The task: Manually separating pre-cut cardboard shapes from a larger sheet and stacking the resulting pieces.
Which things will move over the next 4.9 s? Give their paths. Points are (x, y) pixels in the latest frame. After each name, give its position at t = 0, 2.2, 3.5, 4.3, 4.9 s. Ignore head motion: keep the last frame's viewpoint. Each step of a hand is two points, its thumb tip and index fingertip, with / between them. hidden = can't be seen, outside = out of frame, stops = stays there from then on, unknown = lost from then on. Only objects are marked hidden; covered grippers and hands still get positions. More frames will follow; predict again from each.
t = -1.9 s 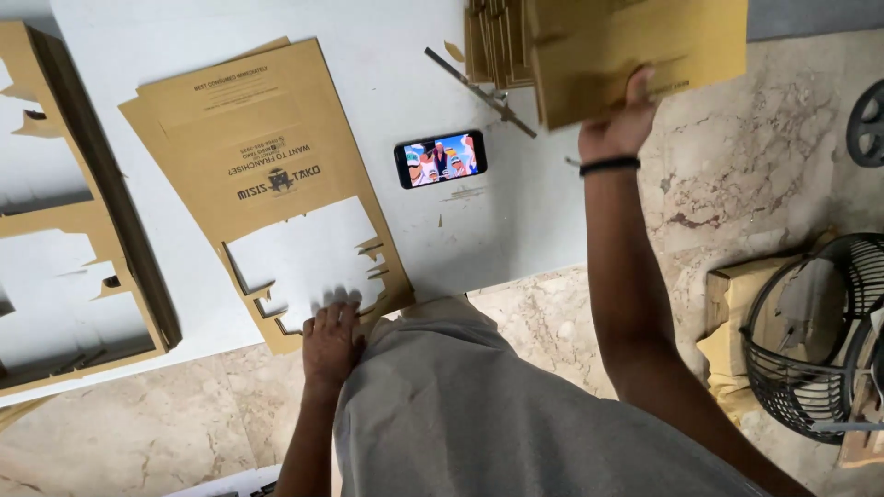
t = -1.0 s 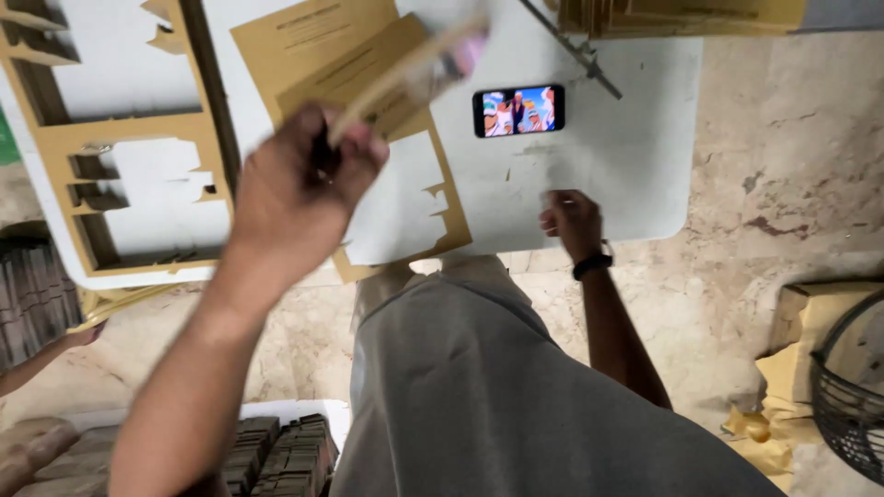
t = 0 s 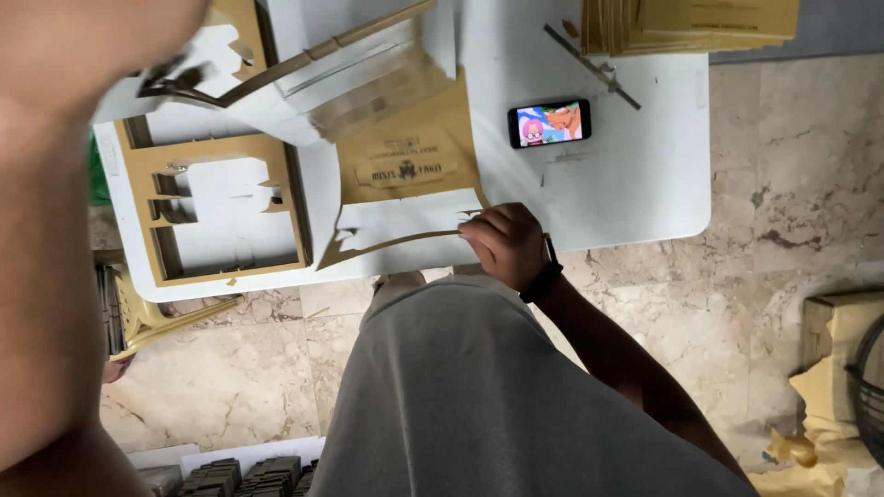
stack of die-cut cardboard sheets: (380, 117) (523, 101) (406, 157) stops
right hand: (466, 229)/(461, 235) (485, 183)/(508, 154) (466, 199)/(481, 206) (460, 196)/(478, 197) (463, 207)/(483, 198)

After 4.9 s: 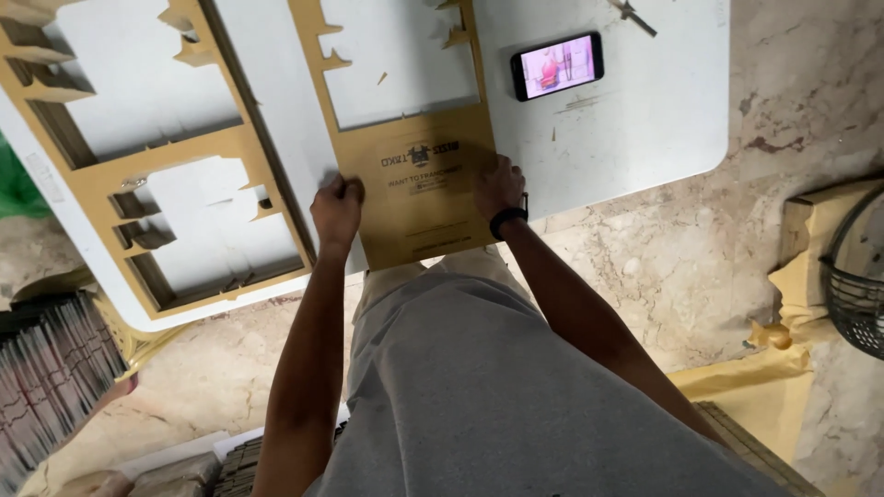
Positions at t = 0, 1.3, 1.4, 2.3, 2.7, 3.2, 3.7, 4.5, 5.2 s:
left hand: (354, 184)/(345, 175) (355, 172)/(342, 179) (356, 165)/(342, 171) (352, 158)/(342, 167) (357, 171)/(346, 176) (354, 160)/(347, 181) (357, 173)/(348, 184) (356, 195)/(344, 196) (364, 210)/(354, 212)
right hand: (477, 175)/(495, 160) (494, 242)/(494, 204) (494, 241)/(493, 203) (374, 169)/(384, 182) (369, 166)/(380, 180) (363, 163)/(379, 187) (357, 162)/(382, 183) (360, 190)/(376, 207) (368, 189)/(379, 204)

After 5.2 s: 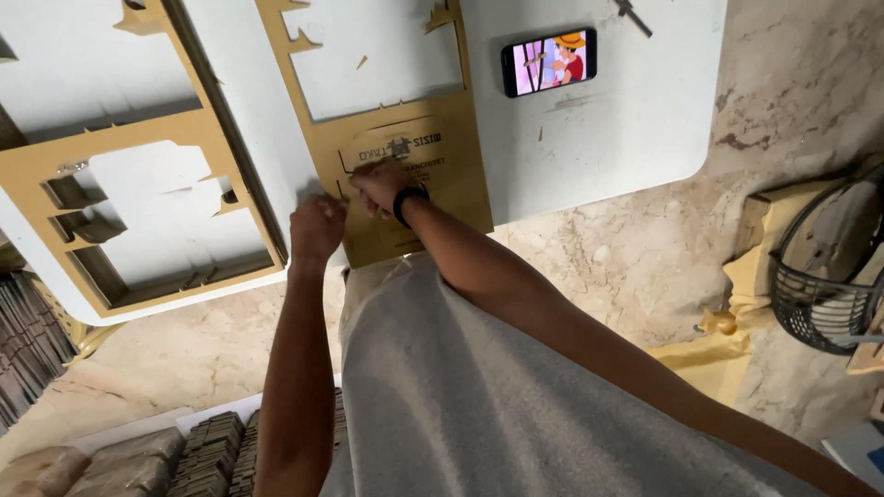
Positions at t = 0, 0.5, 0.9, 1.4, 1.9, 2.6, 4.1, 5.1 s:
stack of die-cut cardboard sheets: (389, 119) (393, 118) (390, 115) (383, 119) (387, 117) (388, 119) (411, 116) (391, 111)
left hand: (341, 202)/(330, 203) (353, 218)/(329, 203) (357, 218)/(336, 220) (371, 235)/(351, 246) (352, 201)/(365, 215) (365, 202)/(365, 221) (360, 176)/(356, 162) (368, 252)/(361, 255)
right hand: (348, 185)/(360, 203) (360, 225)/(377, 232) (361, 214)/(380, 229) (375, 228)/(392, 232) (351, 184)/(379, 206) (348, 197)/(369, 207) (379, 163)/(386, 176) (412, 240)/(436, 239)

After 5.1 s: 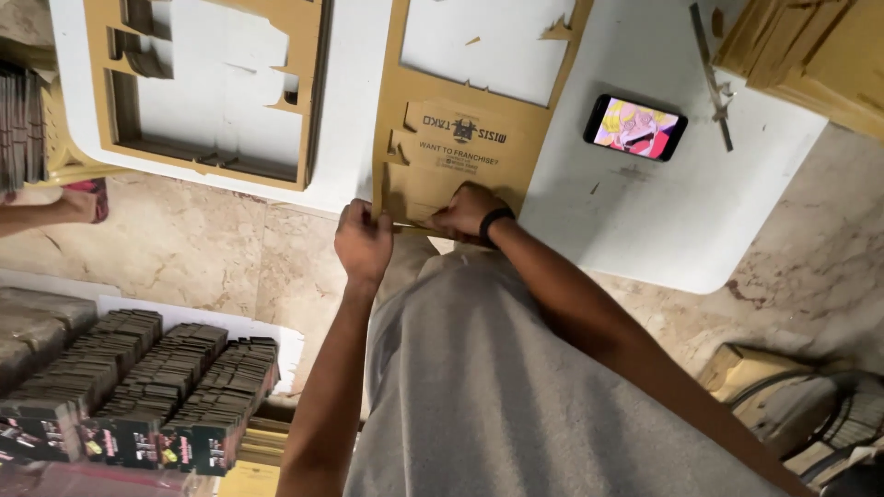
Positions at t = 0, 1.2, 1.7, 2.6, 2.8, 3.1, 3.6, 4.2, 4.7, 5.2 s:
left hand: (380, 216)/(373, 215) (358, 214)/(357, 213) (496, 196)/(507, 161) (477, 231)/(517, 169) (475, 235)/(515, 167) (470, 224)/(505, 166) (503, 150)/(481, 76) (518, 145)/(479, 71) stops
right hand: (429, 224)/(450, 234) (496, 203)/(497, 206) (509, 233)/(495, 249) (489, 242)/(468, 254) (499, 236)/(478, 256) (501, 246)/(482, 263) (520, 160)/(537, 154) (524, 152)/(528, 155) (522, 140)/(535, 153) (524, 139)/(530, 150)

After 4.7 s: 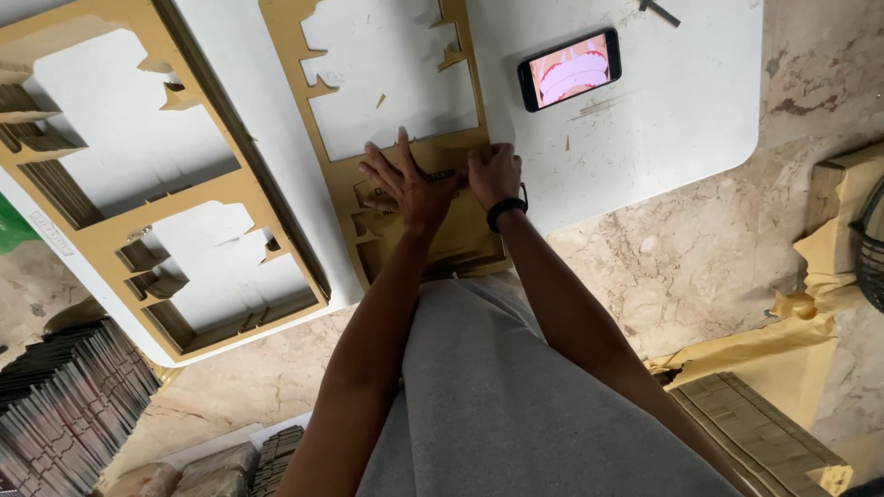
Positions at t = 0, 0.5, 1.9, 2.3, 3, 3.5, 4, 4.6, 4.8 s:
stack of die-cut cardboard sheets: (406, 152) (407, 154) (407, 153) (402, 153) (403, 151) (397, 145) (405, 145) (406, 141) (437, 153)
left hand: (468, 167)/(399, 130) (468, 167)/(400, 130) (483, 180)/(412, 140) (476, 179)/(410, 136) (478, 172)/(408, 136) (458, 175)/(406, 138) (468, 198)/(456, 160) (464, 218)/(458, 162) (483, 211)/(490, 192)
right hand: (471, 155)/(492, 154) (470, 158)/(484, 158) (499, 190)/(498, 183) (488, 193)/(492, 187) (478, 198)/(498, 213) (464, 204)/(486, 200) (485, 187)/(480, 209) (484, 187)/(494, 204) (516, 199)/(514, 182)

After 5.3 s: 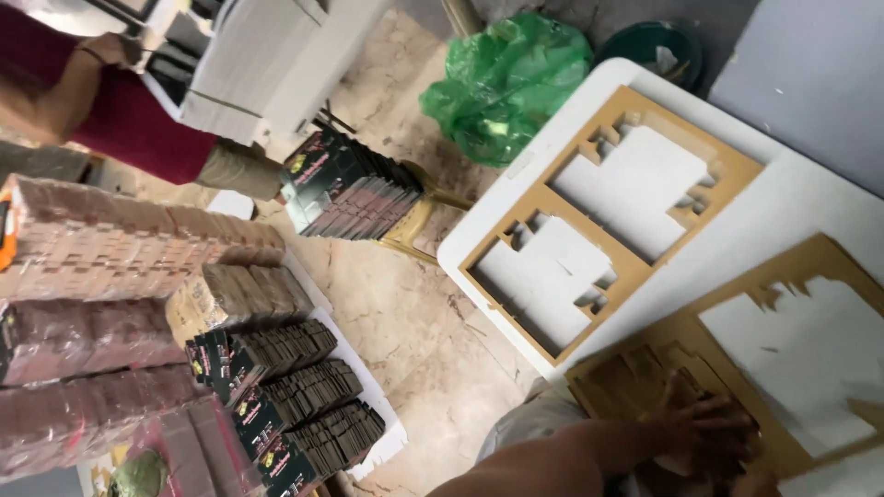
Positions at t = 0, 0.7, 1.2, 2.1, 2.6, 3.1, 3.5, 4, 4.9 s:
stack of die-cut cardboard sheets: (718, 373) (721, 366) (752, 366) (864, 495) (712, 440) (549, 238) (528, 214) (553, 182) (568, 214)
left hand: (703, 478)/(745, 446) (684, 439)/(708, 422) (670, 334)/(687, 297) (779, 483)/(873, 480) (608, 425)/(629, 362) (457, 226)/(472, 177) (450, 203)/(474, 156) (477, 169)/(496, 133) (514, 199)/(525, 183)
right hand: (770, 471)/(742, 458) (784, 452)/(754, 457) (845, 472)/(801, 483) outside outside/(850, 494) (626, 311)/(671, 270) (591, 292)/(629, 257) (607, 251)/(648, 216) (594, 258)/(624, 243)

